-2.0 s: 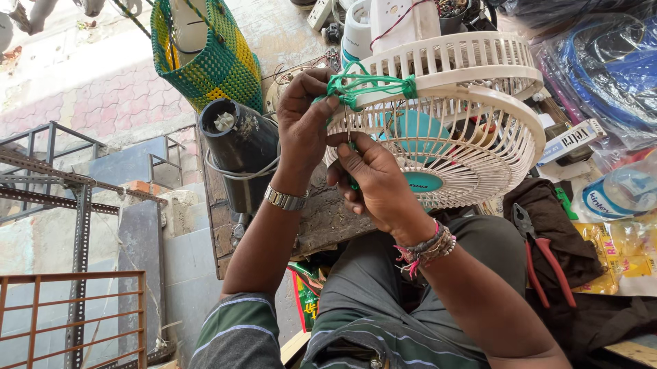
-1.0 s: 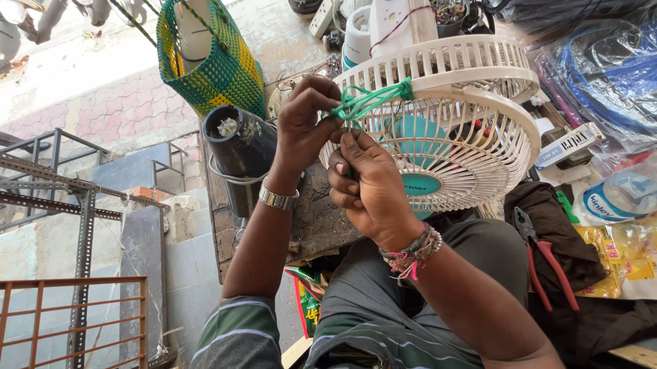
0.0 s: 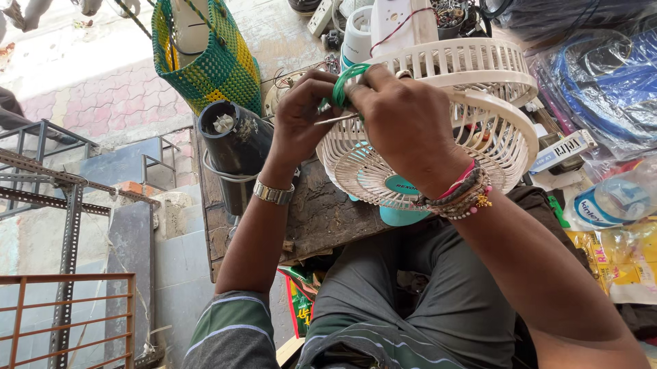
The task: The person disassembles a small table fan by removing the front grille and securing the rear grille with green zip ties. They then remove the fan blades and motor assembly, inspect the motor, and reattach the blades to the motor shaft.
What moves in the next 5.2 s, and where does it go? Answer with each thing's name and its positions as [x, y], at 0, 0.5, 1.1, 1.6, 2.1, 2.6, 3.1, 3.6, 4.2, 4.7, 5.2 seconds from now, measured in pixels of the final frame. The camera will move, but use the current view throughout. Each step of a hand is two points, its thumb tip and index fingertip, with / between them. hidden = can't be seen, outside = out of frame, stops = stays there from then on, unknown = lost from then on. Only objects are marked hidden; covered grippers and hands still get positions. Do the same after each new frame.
white and teal table fan: [427, 123] [423, 123] [427, 123] [422, 124] [446, 119] [454, 119] [427, 124] stops
green plastic twine: [349, 80] [348, 80] [348, 77] [340, 80] [348, 66] [357, 63] [336, 88] [333, 101] [347, 83] [348, 91] [350, 93]
green-handled screwdriver: [354, 116] [363, 107] [362, 100] [355, 107] [347, 91] [353, 91] [347, 115] [350, 122] [359, 106] [369, 113] [399, 63]
left hand: [346, 111]/[344, 100] [340, 99]/[325, 84] [347, 109]/[343, 97] [335, 88]/[332, 97] [351, 107]/[342, 88] [352, 96]/[349, 84] [323, 94]/[324, 79] [331, 112]/[319, 81] [352, 109]/[353, 83] [344, 104]/[340, 84] [341, 89]/[341, 81]
right hand: [362, 99]/[353, 87] [365, 114]/[361, 94] [364, 106]/[359, 86] [356, 112]/[359, 94] [362, 94]/[369, 85] [363, 99]/[371, 84] [355, 122]/[352, 103] [348, 138]/[354, 113] [368, 113]/[354, 89] [355, 117]/[364, 102] [362, 76]/[356, 59]

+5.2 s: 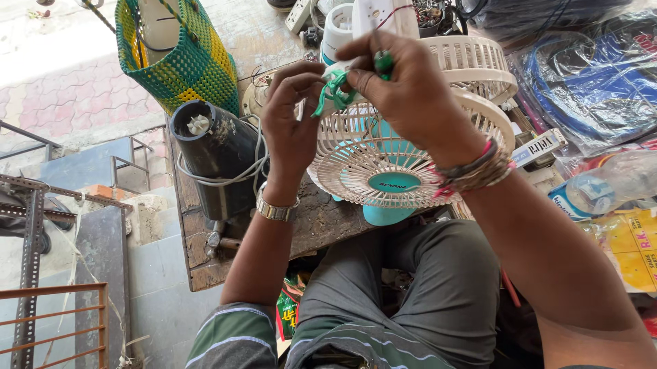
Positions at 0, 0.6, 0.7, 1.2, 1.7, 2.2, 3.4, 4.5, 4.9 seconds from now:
white and teal table fan: [409, 119] [411, 117] [413, 117] [413, 118] [419, 110] [411, 116] [413, 124] [402, 128] [403, 126]
green plastic twine: [333, 90] [327, 85] [338, 87] [351, 100] [346, 89] [357, 92] [347, 94] [348, 131] [352, 140]
green-handled screwdriver: [382, 59] [368, 78] [379, 65] [360, 177] [378, 91] [426, 82] [402, 47] [387, 181] [410, 148]
left hand: [323, 86]/[323, 77] [315, 84]/[310, 69] [331, 106]/[325, 79] [324, 84]/[327, 87] [317, 83]/[321, 76] [339, 124]/[332, 107] [332, 115]/[328, 110] [351, 145]/[340, 103] [331, 126]/[326, 115]
right hand: [345, 72]/[338, 55] [346, 89]/[349, 81] [338, 69]/[343, 60] [371, 155]/[348, 141] [374, 74]/[370, 66] [384, 101]/[388, 102] [367, 38]/[383, 48] [383, 155]/[360, 146] [373, 155]/[361, 120]

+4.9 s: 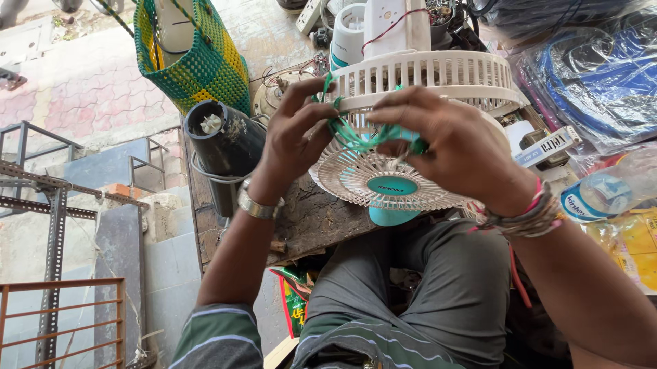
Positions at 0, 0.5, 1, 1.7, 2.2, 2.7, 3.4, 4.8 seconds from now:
green plastic twine: [359, 138] [343, 128] [366, 135] [376, 122] [375, 124] [377, 120] [377, 117] [350, 133]
green-handled screwdriver: [417, 147] [390, 87] [380, 183] [369, 151] [371, 150] [364, 149] [358, 143] [488, 154]
left hand: [339, 125]/[334, 114] [338, 114]/[330, 112] [347, 139]/[344, 136] [348, 126]/[336, 94] [348, 126]/[338, 102] [348, 123]/[334, 105] [346, 124]/[340, 102] [334, 97]/[318, 95]
right hand: [380, 153]/[368, 118] [374, 93]/[380, 79] [384, 145]/[373, 118] [363, 156]/[369, 139] [366, 157]/[370, 139] [352, 149]/[364, 127] [350, 151]/[355, 130] [453, 162]/[467, 155]

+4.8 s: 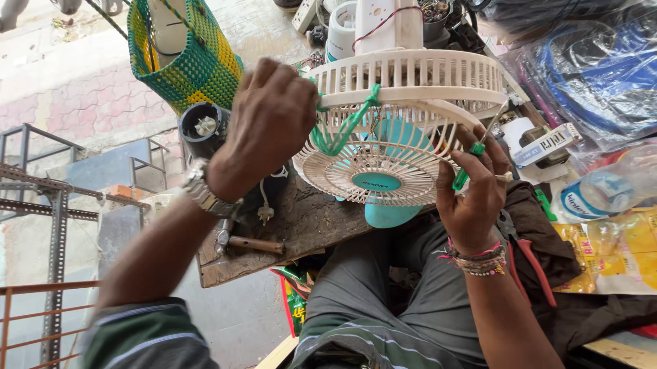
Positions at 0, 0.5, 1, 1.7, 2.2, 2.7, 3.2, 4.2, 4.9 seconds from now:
green plastic twine: [339, 133] [344, 122] [337, 130] [331, 132] [335, 114] [358, 54] [349, 73] [333, 101] [323, 76]
green-handled screwdriver: [476, 151] [481, 153] [476, 153] [478, 154] [486, 155] [477, 148] [477, 150] [473, 134] [486, 121]
left hand: [321, 98]/[306, 97] [324, 99]/[313, 95] [307, 108]/[315, 106] [280, 100]/[264, 103] [327, 124]/[321, 116] [345, 29]/[347, 19] [342, 84]/[351, 64] [322, 91]/[317, 89] [312, 37]/[309, 38]
right hand: [443, 160]/[456, 153] [445, 163]/[460, 157] [439, 164]/[454, 158] [437, 167]/[456, 159] [439, 168]/[462, 158] [421, 164]/[450, 149] [423, 165]/[454, 151] [418, 159]/[449, 138] [420, 148]/[465, 122]

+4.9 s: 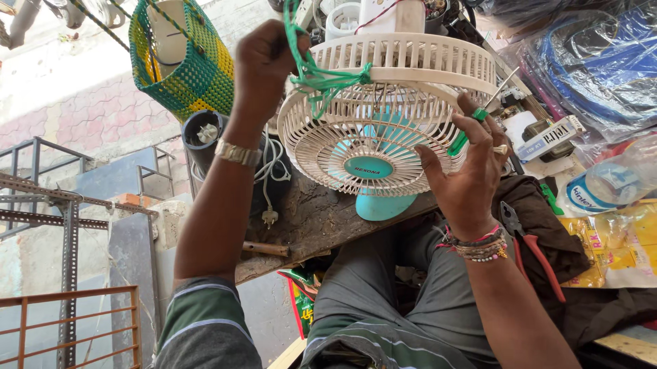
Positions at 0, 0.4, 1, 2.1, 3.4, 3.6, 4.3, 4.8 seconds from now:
white and teal table fan: [385, 109] [385, 109] [389, 110] [383, 114] [380, 117] [381, 116] [369, 117] [370, 116]
green plastic twine: [316, 78] [320, 93] [323, 99] hidden [326, 96] [308, 87] [302, 67] [297, 51]
green-handled screwdriver: [478, 116] [472, 120] [473, 116] [385, 35] [388, 36] [386, 36] [373, 41] [381, 37]
left hand: [304, 40]/[300, 41] [319, 115]/[291, 74] [304, 93]/[311, 82] unknown
right hand: [415, 146]/[457, 118] [414, 150]/[450, 124] [416, 148]/[451, 119] [346, 96]/[372, 28] [349, 103]/[374, 42] [349, 104]/[372, 45] [341, 104]/[360, 54] [354, 108]/[361, 44]

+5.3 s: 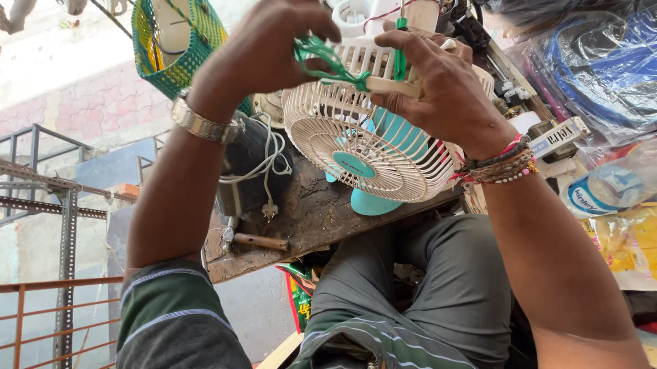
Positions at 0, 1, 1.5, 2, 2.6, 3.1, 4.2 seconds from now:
green plastic twine: [323, 59] [310, 91] [316, 94] [308, 99] [366, 164] [342, 97] [331, 87]
green-handled screwdriver: [401, 33] [399, 30] [400, 29] [399, 33] [400, 35] [401, 33] [347, 49]
left hand: [337, 70]/[341, 37] [322, 99]/[320, 83] [330, 116]/[320, 80] [304, 122]/[285, 113] [344, 164]/[353, 123] [371, 94]/[360, 81] [354, 90]/[346, 70]
right hand: [371, 102]/[381, 39] [372, 101]/[380, 34] [375, 101]/[382, 37] [375, 102]/[379, 39] [374, 101]/[383, 39] [374, 100]/[382, 38] [359, 76]/[351, 64]

